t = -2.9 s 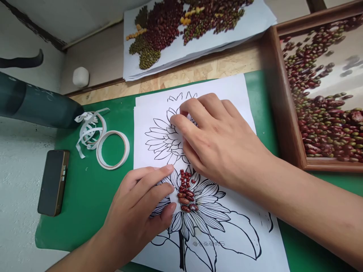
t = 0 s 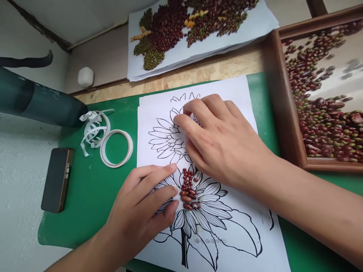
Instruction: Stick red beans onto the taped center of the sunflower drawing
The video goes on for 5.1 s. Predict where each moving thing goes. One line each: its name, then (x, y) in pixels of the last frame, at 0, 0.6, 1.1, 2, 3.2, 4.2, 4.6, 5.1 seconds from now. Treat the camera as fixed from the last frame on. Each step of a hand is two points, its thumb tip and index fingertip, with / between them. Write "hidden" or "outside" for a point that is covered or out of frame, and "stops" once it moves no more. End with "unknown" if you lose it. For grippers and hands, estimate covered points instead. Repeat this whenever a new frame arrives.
left hand: (171, 193)/(175, 194) (170, 195)/(175, 197) (170, 194)/(176, 193) outside (100, 140)/(107, 134) (66, 139)/(75, 123) (140, 188)/(146, 185) (166, 198)/(169, 194)

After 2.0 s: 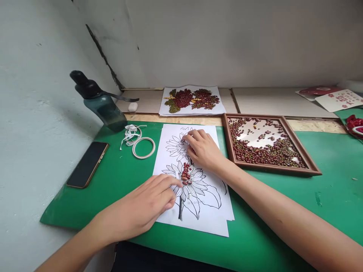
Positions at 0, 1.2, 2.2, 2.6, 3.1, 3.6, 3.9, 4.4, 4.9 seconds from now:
left hand: (166, 203)/(167, 213) (140, 140)/(142, 139) (125, 135)/(130, 128) (165, 164)/(170, 162) (173, 178)/(176, 175) stops

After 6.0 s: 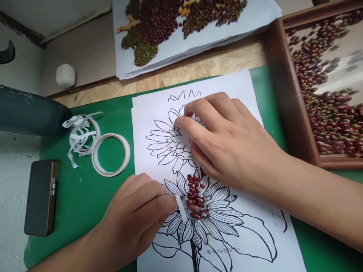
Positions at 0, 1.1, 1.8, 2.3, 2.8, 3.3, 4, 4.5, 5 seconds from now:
white tape backing strip: (181, 208) hidden hidden outside (174, 263) (160, 263) (47, 131) hidden hidden
left hand: (163, 200)/(173, 208) (157, 160)/(166, 168) (167, 162)/(181, 165) (166, 162)/(181, 167) (164, 229)/(180, 264) (173, 250)/outside (33, 138)/(57, 116) (58, 138)/(74, 123) (103, 161)/(115, 152)
right hand: (195, 139)/(181, 130) (171, 203)/(171, 205) (181, 193)/(182, 200) outside (171, 245)/(184, 239) unknown

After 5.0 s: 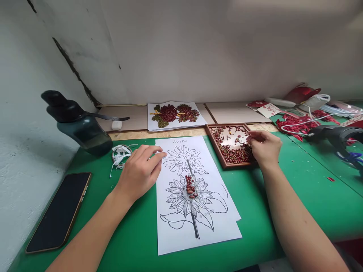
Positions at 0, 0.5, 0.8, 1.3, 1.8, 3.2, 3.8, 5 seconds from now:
red bean: hidden hidden (216, 148) (191, 185) (190, 188) hidden hidden hidden
left hand: (158, 160)/(166, 155) (166, 167)/(176, 162) (175, 174)/(183, 170) (187, 185)/(190, 184) (186, 186)/(188, 187) (185, 192)/(189, 195) (185, 194)/(192, 195) (188, 199)/(195, 195)

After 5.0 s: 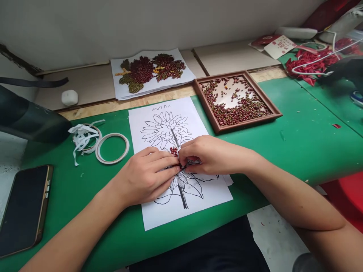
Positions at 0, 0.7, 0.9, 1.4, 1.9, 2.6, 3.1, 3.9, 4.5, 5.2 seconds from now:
left hand: (173, 174)/(181, 169) (174, 174)/(182, 170) (174, 175)/(183, 170) (173, 177)/(186, 163) (179, 183)/(187, 164) (175, 174)/(180, 166) (174, 171)/(180, 164) (172, 166)/(178, 161) stops
right hand: (189, 167)/(187, 169) (185, 162)/(188, 161) (186, 162)/(192, 158) (194, 129)/(208, 129) (248, 101)/(242, 96) (243, 103)/(243, 104) (218, 97)/(217, 109) (208, 105)/(211, 114) (198, 107)/(193, 111) (195, 111)/(193, 113)

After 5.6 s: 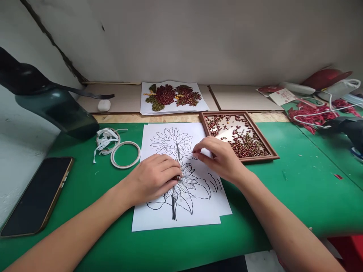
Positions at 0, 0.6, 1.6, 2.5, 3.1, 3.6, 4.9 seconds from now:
red bean: (193, 154) (177, 173) (178, 174) (178, 174) hidden hidden hidden
left hand: (177, 179)/(181, 175) (175, 178)/(174, 175) (173, 177)/(176, 177) (174, 177)/(175, 178) (173, 177)/(176, 175) stops
right hand: (196, 152)/(195, 154) (183, 172)/(179, 175) (181, 174)/(181, 178) (181, 174)/(180, 177) (181, 175)/(181, 178) (180, 176)/(180, 180) (182, 179)/(178, 181)

